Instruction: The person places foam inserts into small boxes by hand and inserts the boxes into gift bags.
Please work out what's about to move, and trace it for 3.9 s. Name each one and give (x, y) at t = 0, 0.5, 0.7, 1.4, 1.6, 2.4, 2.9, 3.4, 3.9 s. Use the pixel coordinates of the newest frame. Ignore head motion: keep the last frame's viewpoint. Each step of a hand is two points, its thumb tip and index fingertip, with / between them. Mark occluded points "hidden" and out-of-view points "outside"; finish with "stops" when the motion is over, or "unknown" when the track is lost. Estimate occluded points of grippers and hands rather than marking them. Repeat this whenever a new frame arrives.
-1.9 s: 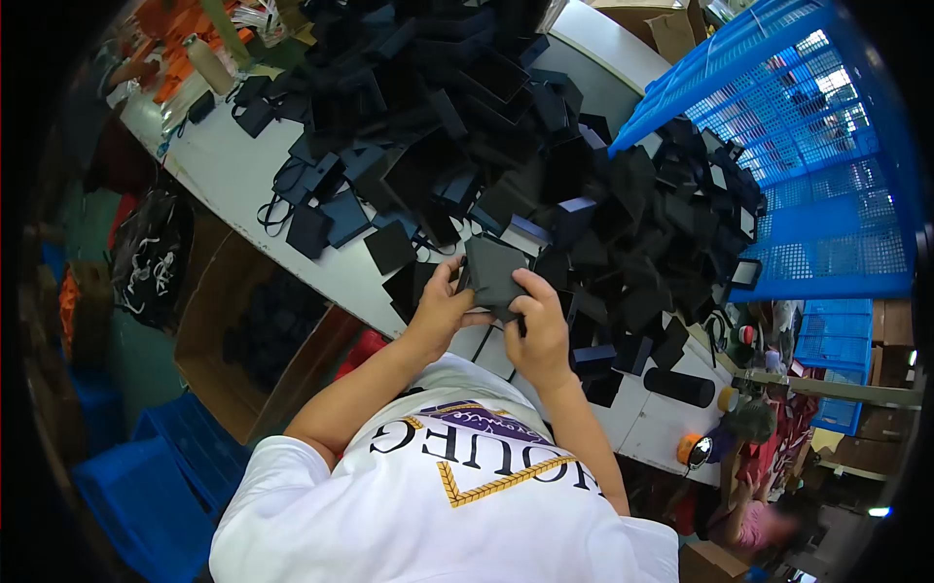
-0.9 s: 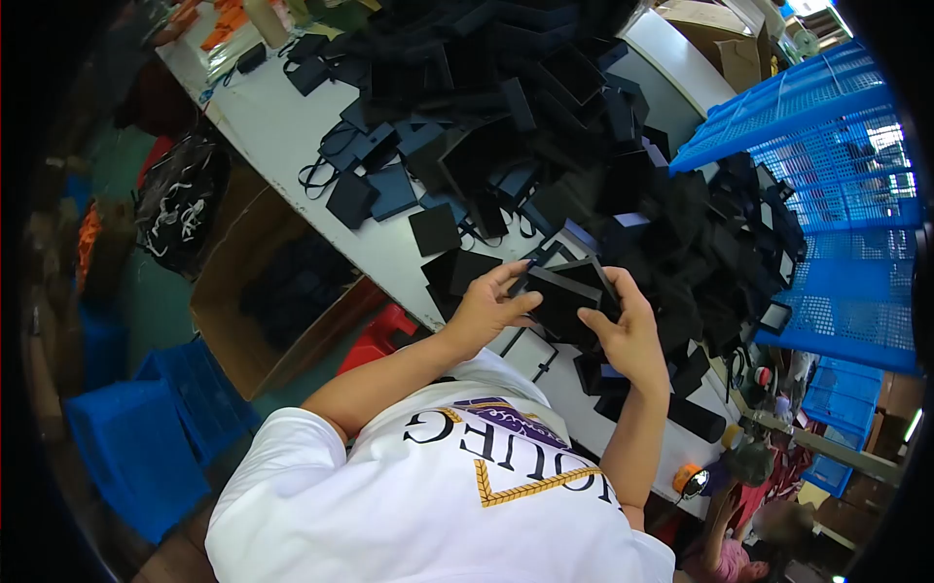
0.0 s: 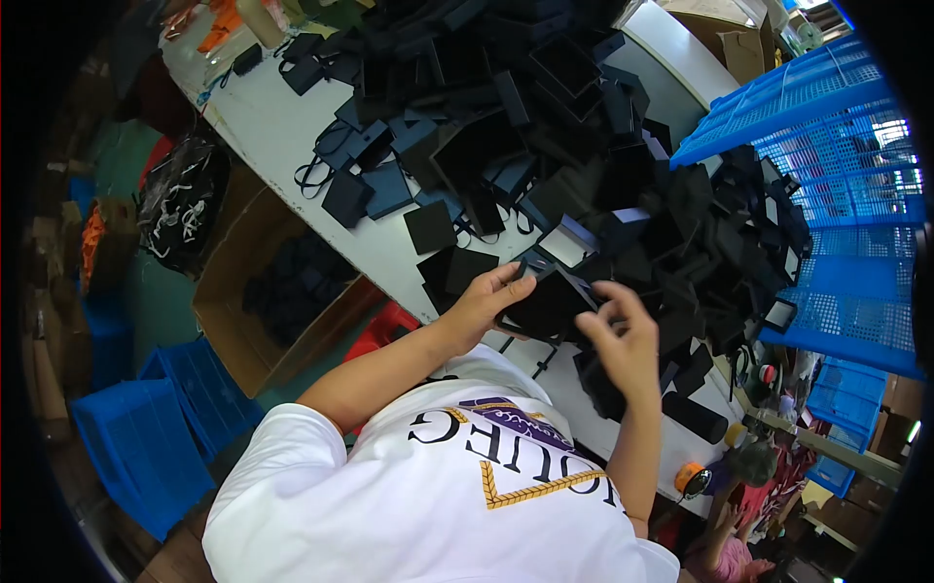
small navy drawer box: (534, 299) (522, 287) (523, 283) (522, 281) (507, 263) (392, 268) (392, 231) (349, 229) (326, 260)
black square foam insert: (552, 306) (556, 291) (545, 295) (523, 282) (509, 266) (394, 270) (393, 232) (348, 230) (325, 262)
bunch of black foam pieces and boxes: hidden hidden hidden hidden hidden (452, 176) (698, 176) hidden hidden
left hand: (531, 273)/(543, 276) (519, 272)/(530, 259) (517, 280)/(528, 261) (526, 313)/(517, 259) (511, 283)/(494, 232) (385, 270)/(388, 269) (384, 234)/(390, 238) (342, 236)/(344, 238) (317, 269)/(329, 263)
right hand: (585, 320)/(599, 293) (587, 288)/(594, 283) (573, 293)/(579, 285) (556, 272)/(563, 268) (535, 289)/(536, 272) (450, 155)/(424, 150) (725, 159)/(711, 159) (464, 232)/(495, 194) (431, 235)/(431, 218)

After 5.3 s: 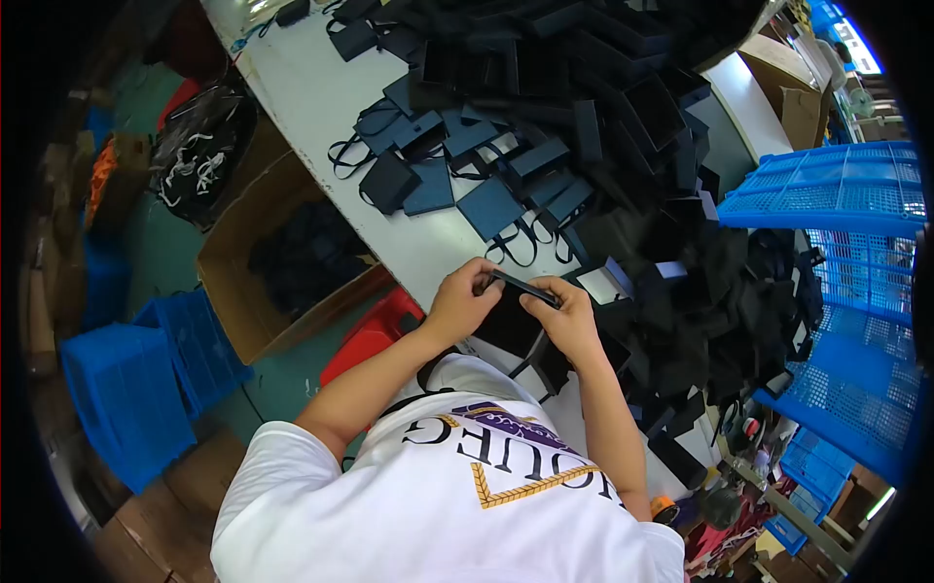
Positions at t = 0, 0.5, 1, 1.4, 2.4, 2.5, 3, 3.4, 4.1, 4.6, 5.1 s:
small navy drawer box: (388, 182) (393, 178) (369, 182) (470, 246) (471, 209) (471, 209) (471, 209) (471, 209) hidden hidden hidden
small navy drawer box: (604, 283) (604, 283) (604, 283) (604, 283) (604, 283) (604, 283) (587, 327) (582, 326) (466, 204) stops
small dark box tray: (518, 309) (565, 235) (562, 199) stops
black square foam insert: hidden hidden (370, 184) (468, 244) (474, 210) (474, 210) (474, 210) (474, 210) hidden hidden hidden
black square foam insert: hidden hidden (554, 392) (571, 410) (604, 366) (617, 364) (624, 328) (584, 330) (467, 206) stops
black square foam insert: hidden hidden hidden hidden hidden hidden hidden hidden (517, 302) (588, 325) (575, 383)
left hand: (503, 283)/(502, 272) (403, 205)/(377, 158) (364, 204)/(369, 181) (451, 257)/(462, 232) (548, 318)/(572, 275) (593, 301)/(613, 264) (599, 302)/(598, 304) (587, 317)/(579, 284) (466, 194)/(444, 174) (526, 327)/(523, 295) (521, 389)/(570, 351)
right hand: (523, 299)/(526, 292) (585, 219)/(586, 213) (551, 342)/(546, 325) (570, 416)/(569, 388) (614, 384)/(629, 374) (625, 382)/(639, 376) (633, 352)/(649, 344) (610, 349)/(619, 344) (513, 330)/(523, 299) (589, 346)/(602, 334) (582, 398)/(593, 389)

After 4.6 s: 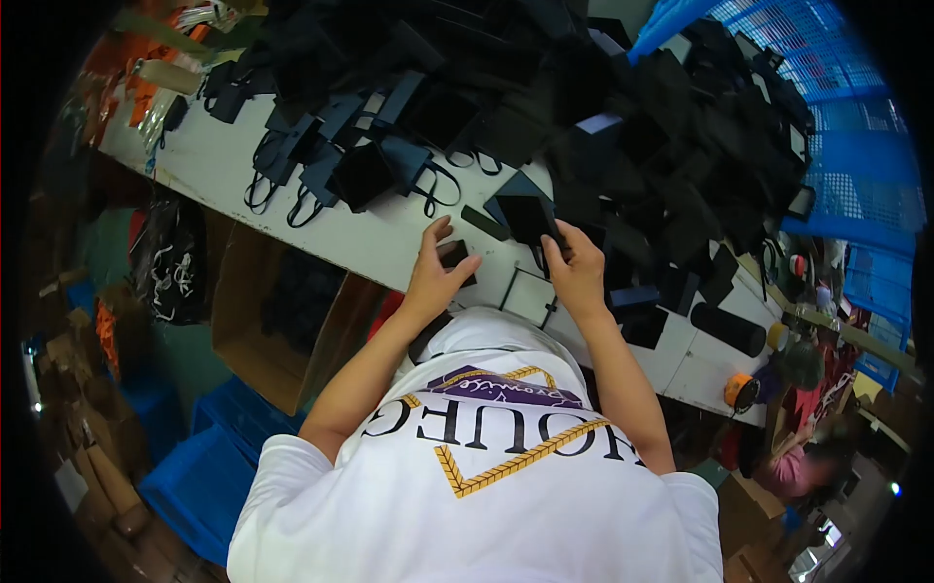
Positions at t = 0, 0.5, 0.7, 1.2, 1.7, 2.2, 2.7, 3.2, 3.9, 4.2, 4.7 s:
small navy drawer box: (360, 175) (360, 175) (360, 175) (360, 175) (360, 175) (360, 175) (360, 175) (360, 175) (360, 175) (360, 175) (403, 231)
small navy drawer box: (597, 136) (597, 136) (597, 136) (597, 136) (597, 136) (587, 146) (575, 158) (543, 217) (570, 233) (580, 239) (580, 239)
black square foam insert: (359, 176) (359, 176) (359, 176) (359, 176) (359, 176) (359, 176) (359, 176) (359, 176) (359, 176) (359, 176) (399, 233)
black square foam insert: (525, 219) (558, 287) (551, 283) (529, 303) (533, 298) (533, 298) (533, 298) (533, 298) (533, 298) hidden hidden
black square foam insert: (485, 223) (485, 223) (485, 223) (485, 223) (479, 218) (621, 258) (643, 233) (550, 223) (573, 234) (580, 238) (580, 238)
black square foam insert: (454, 262) (449, 265) (449, 265) (449, 265) (449, 265) (449, 265) (449, 265) (449, 265) (449, 265) (449, 265) (485, 233)
left hand: (468, 253)/(453, 224) (514, 319)/(540, 257) (513, 319)/(525, 249) (512, 316)/(539, 286) (486, 269)/(492, 253) (594, 179)/(617, 143) (559, 142)/(584, 149) (522, 222)/(564, 243) (481, 254)/(440, 203) (379, 220)/(352, 152) (407, 263)/(385, 205)
right hand: (543, 241)/(551, 222) (577, 300)/(583, 286) (569, 290)/(572, 273) (546, 287)/(554, 284) (500, 222)/(494, 183) (630, 278)/(635, 255) (656, 260)/(674, 240) (554, 274)/(555, 236) (626, 256)/(627, 249) (473, 299)/(461, 256) (498, 246)/(508, 224)

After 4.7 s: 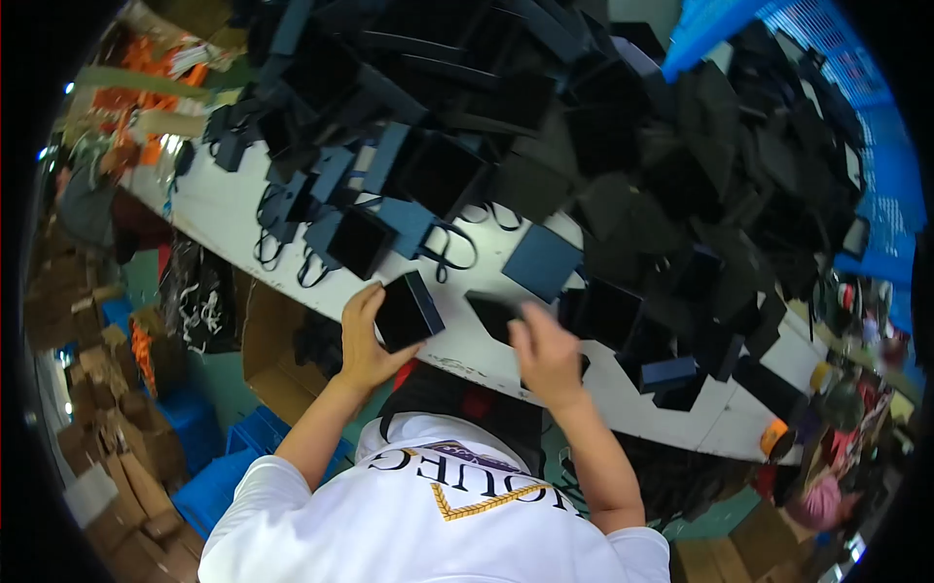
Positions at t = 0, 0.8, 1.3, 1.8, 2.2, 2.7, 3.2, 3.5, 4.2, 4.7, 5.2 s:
small navy drawer box: (359, 242) (359, 242) (359, 242) (403, 326) (447, 335) (444, 357) (454, 373) (455, 373) (461, 371) (466, 373) (438, 353)
small navy drawer box: (409, 309) (466, 326) (489, 325) (542, 318) stops
small navy drawer box: hidden (558, 340) (554, 363) (584, 362) stops
black square foam insert: (358, 242) (358, 242) (358, 242) (401, 328) (446, 336) (444, 358) (453, 374) (455, 374) (461, 371) (466, 373) (438, 353)
black square foam insert: (403, 312) (465, 325) (486, 329) (540, 322) stops
black square foam insert: hidden (559, 341) (550, 367) (583, 366) stops
navy gift bag with ribbon handles: (407, 226) (407, 226) (407, 226) (407, 226) (407, 226) (410, 270) (410, 278) (398, 299) (400, 300) (398, 316) (358, 301)
left hand: (415, 342)/(382, 288) (455, 351)/(460, 305) (454, 382)/(442, 340) (401, 357)/(381, 349) (381, 303)/(372, 285) (413, 306)/(422, 259) (433, 288)/(433, 269) (422, 290)/(420, 280) (386, 331)/(365, 321) (387, 346)/(363, 340) (356, 333)/(329, 336)
right hand: (512, 330)/(523, 306) (547, 368)/(541, 347) (482, 388)/(485, 376) (432, 369)/(460, 342) (455, 322)/(461, 297) (440, 372)/(450, 345) (451, 386)/(468, 366) (450, 386)/(469, 365) (453, 390)/(476, 373) (460, 398)/(504, 384) (465, 376)/(451, 345)

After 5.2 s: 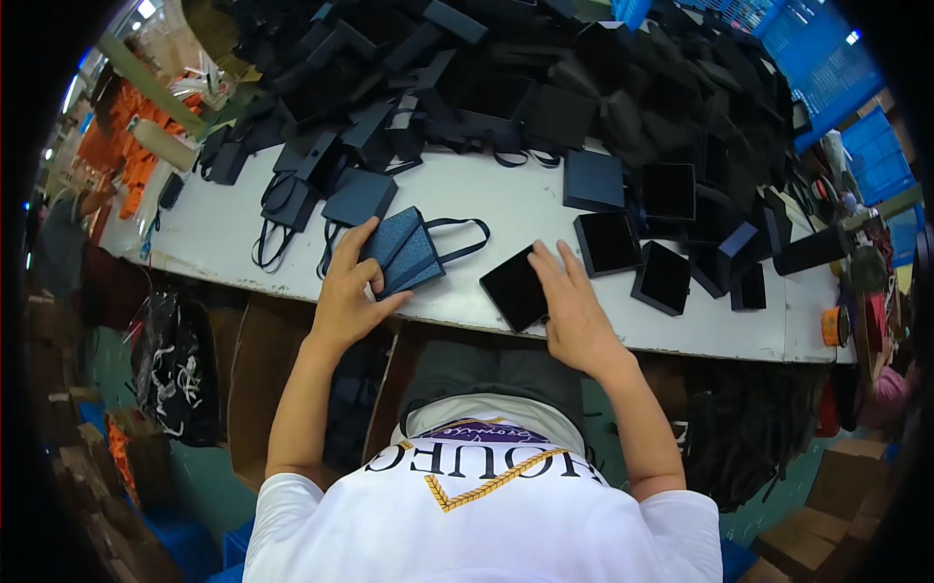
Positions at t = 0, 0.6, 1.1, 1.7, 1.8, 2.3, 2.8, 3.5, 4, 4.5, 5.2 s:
small navy drawer box: (518, 287) (485, 245) (459, 239) (467, 303) (465, 308) hidden hidden hidden hidden hidden hidden
small navy drawer box: (607, 242) (607, 242) (607, 242) (607, 242) (607, 242) (607, 242) (607, 242) (607, 242) (607, 242) (585, 250) (494, 228)
black square foam insert: (518, 287) (485, 245) (459, 239) (470, 303) (467, 309) hidden hidden hidden hidden hidden hidden
black square foam insert: (609, 242) (609, 242) (609, 242) (609, 242) (609, 242) (609, 242) (609, 242) (609, 242) (609, 242) (585, 247) (493, 228)
navy gift bag with ribbon handles: (401, 252) (414, 274) (400, 275) (409, 316) (415, 317) (330, 342) hidden hidden hidden hidden hidden
navy gift bag with ribbon handles: (359, 198) (359, 198) (359, 198) (359, 198) (359, 198) (359, 198) (356, 199) (441, 269) (442, 266) (432, 267) (426, 273)
left hand: (400, 295)/(367, 291) (417, 316)/(383, 309) (408, 318)/(377, 311) (418, 349)/(393, 311) (425, 352)/(401, 308) (361, 364)/(308, 335) (330, 361)/(296, 345) (456, 289)/(449, 266) (450, 306)/(422, 294) (433, 312)/(405, 301) (428, 318)/(395, 296)
right hand: (555, 314)/(538, 257) (492, 282)/(508, 209) (474, 273)/(474, 202) (494, 331)/(448, 263) (477, 346)/(447, 259) (383, 292)/(365, 226) (363, 232)/(352, 195) (477, 271)/(467, 265) (503, 268)/(499, 263) (560, 286)/(567, 276) (498, 268)/(510, 187)

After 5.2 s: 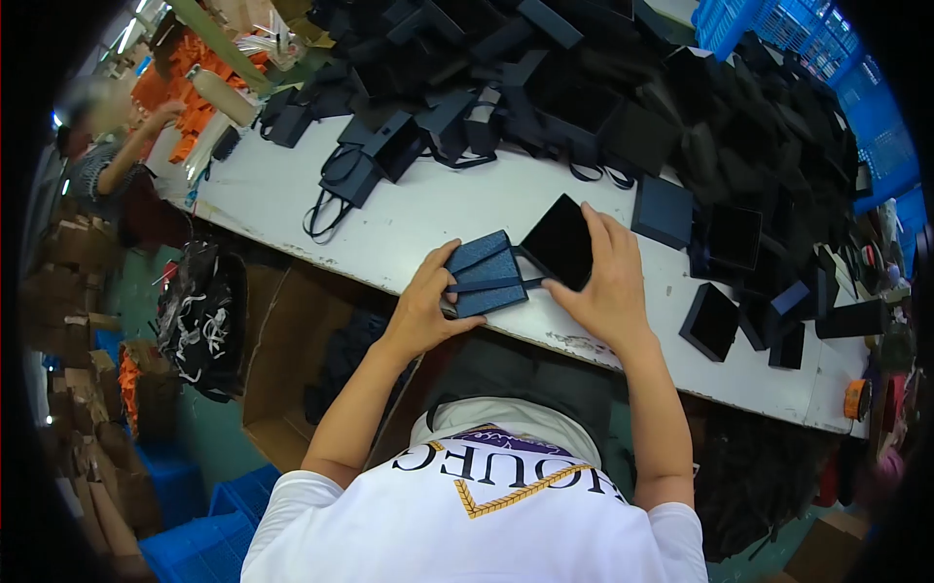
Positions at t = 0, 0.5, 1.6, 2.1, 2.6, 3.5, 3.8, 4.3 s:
small navy drawer box: (560, 242) (532, 262) hidden hidden hidden hidden hidden hidden
small navy drawer box: (711, 322) (711, 322) (711, 322) (711, 322) (711, 322) (677, 322) (626, 313) (563, 239)
black square foam insert: (560, 242) (531, 262) hidden hidden hidden hidden hidden hidden
black square foam insert: (714, 322) (714, 322) (714, 322) (714, 322) (714, 322) (677, 322) (627, 314) (563, 239)
navy gift bag with ribbon handles: (447, 124) (447, 124) (447, 124) (428, 138) (521, 280) (504, 266) (502, 266) (493, 260)
left hand: (478, 321)/(450, 293) (475, 320)/(442, 291) (354, 341)/(299, 287) (430, 134)/(423, 130) (529, 263)/(503, 267) (488, 309)/(493, 255) (473, 302)/(459, 278) (480, 307)/(450, 288)
right hand: (560, 285)/(589, 206) (539, 296)/(527, 219) (536, 296)/(551, 249) (540, 296)/(543, 270) (521, 317)/(533, 286) (672, 354)/(682, 346) (619, 352)/(662, 287) (562, 272)/(592, 209)

